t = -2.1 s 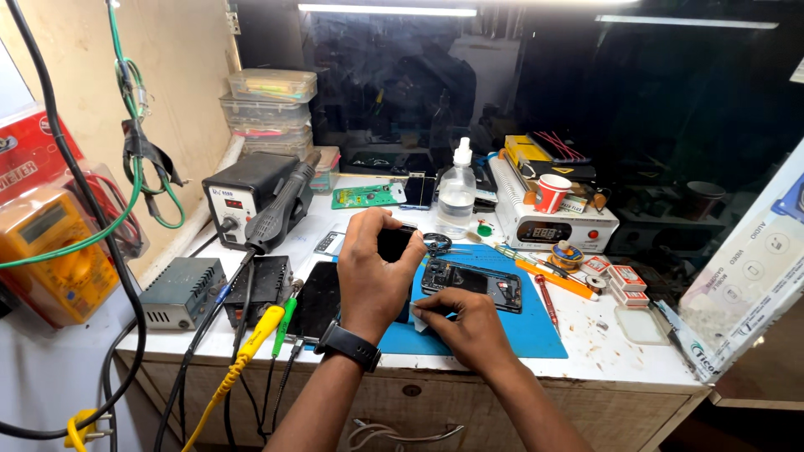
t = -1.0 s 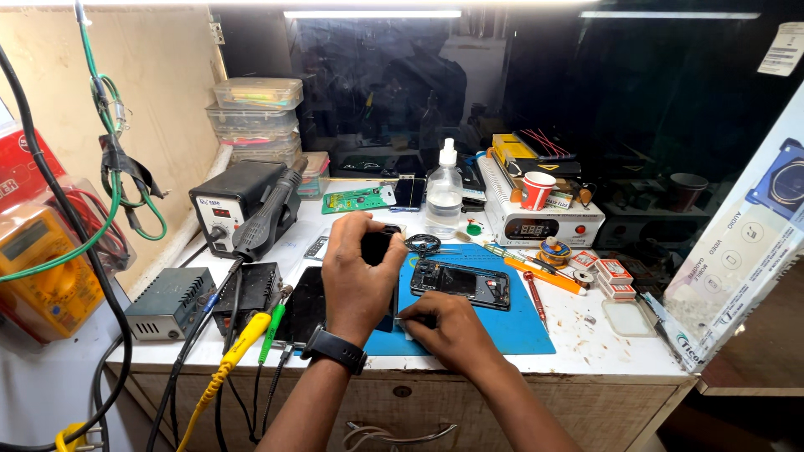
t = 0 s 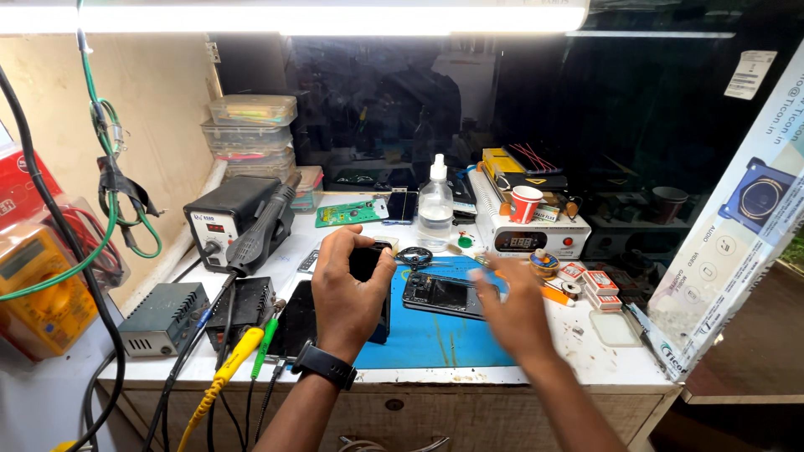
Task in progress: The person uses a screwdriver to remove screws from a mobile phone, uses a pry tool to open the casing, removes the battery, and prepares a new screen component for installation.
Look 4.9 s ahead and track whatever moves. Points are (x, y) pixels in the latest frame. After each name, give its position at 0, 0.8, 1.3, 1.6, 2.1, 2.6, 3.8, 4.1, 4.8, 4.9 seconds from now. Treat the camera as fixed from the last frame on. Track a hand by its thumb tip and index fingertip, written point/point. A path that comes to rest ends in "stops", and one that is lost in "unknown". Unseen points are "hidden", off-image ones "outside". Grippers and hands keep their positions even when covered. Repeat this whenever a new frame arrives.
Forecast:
phone screen panel with gold back: (366, 274) (368, 287) (368, 283) (369, 294) (349, 302) (370, 319) (425, 437) stops
silver phone midframe with black pad: (386, 298) (395, 276) (420, 272) (416, 275) (414, 280) (408, 304) (373, 313) stops
thin pale pry card: (464, 295) (512, 294) stops
left hand: (388, 252)/(368, 245) (365, 248)/(348, 232) (343, 230)/(320, 209) (324, 236)/(316, 214) (296, 246)/(316, 217) (306, 252)/(341, 220) (346, 350)/(391, 306) (346, 351)/(391, 306) (342, 357)/(386, 307) (340, 358)/(385, 308)
right hand: (473, 278)/(482, 256) (393, 315)/(389, 305) (430, 303)/(421, 290) (435, 300)/(425, 285) (439, 299)/(429, 284) (422, 313)/(417, 304) (428, 311)/(427, 319) (426, 312)/(427, 323) (425, 311)/(430, 327) (425, 312)/(432, 328)

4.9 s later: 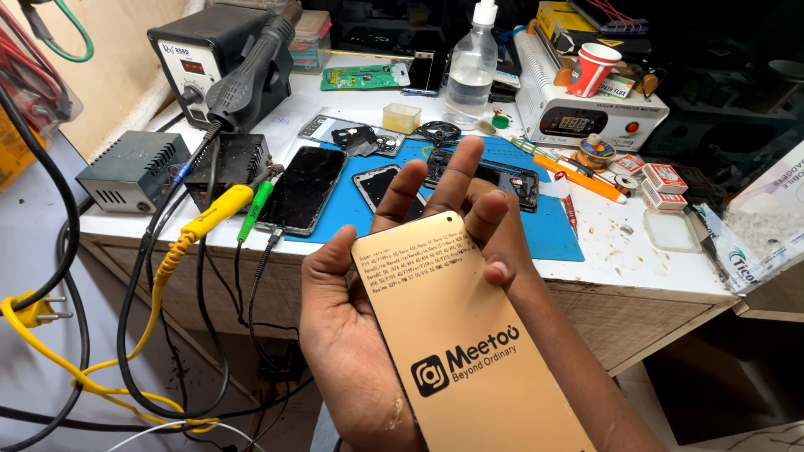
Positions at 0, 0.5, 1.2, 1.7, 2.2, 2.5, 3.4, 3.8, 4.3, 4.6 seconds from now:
phone screen panel with gold back: (469, 349) (464, 340) (386, 76) (381, 76) (404, 78) (406, 70) (399, 71) stops
silver phone midframe with black pad: (382, 195) (409, 213) (409, 213) (409, 213) (409, 213) (409, 213) (406, 223) (428, 217) (425, 218) (439, 231)
left hand: (346, 229)/(413, 166) (338, 223)/(407, 162) (334, 71)/(329, 73) (316, 101)/(346, 94) (366, 74)/(349, 93) (371, 51)/(370, 67) (377, 200)/(372, 192) (396, 207)/(405, 204) (436, 267)/(392, 162) (436, 248)/(396, 163)
right hand: (451, 198)/(456, 218) (440, 201)/(444, 205) (504, 166)/(491, 172) (498, 166)/(486, 170) (482, 186)/(477, 192) (478, 177)/(471, 180) (499, 182)/(498, 185) (512, 180)/(509, 185) (537, 179)/(525, 182) (550, 181)/(537, 183)

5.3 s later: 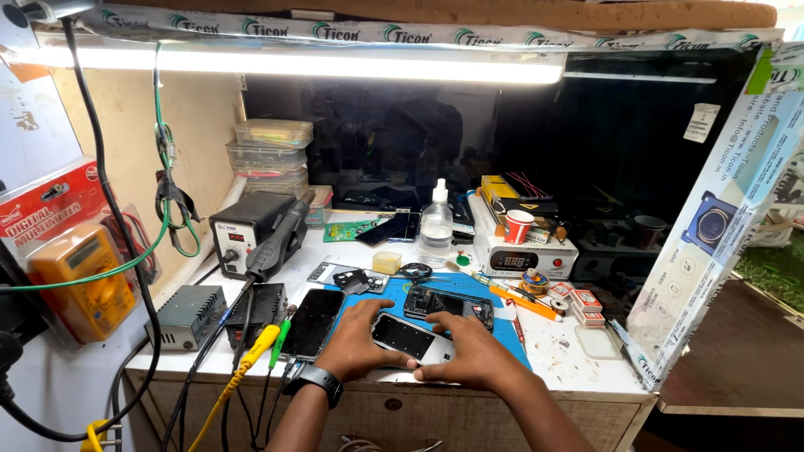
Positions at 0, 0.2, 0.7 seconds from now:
silver phone midframe with black pad: (411, 342) (407, 332) (382, 309)
left hand: (411, 371)/(389, 305) (411, 357)/(383, 300) (378, 306)/(345, 281)
right hand: (420, 379)/(431, 320) (420, 360)/(430, 311) (389, 344)/(410, 304)

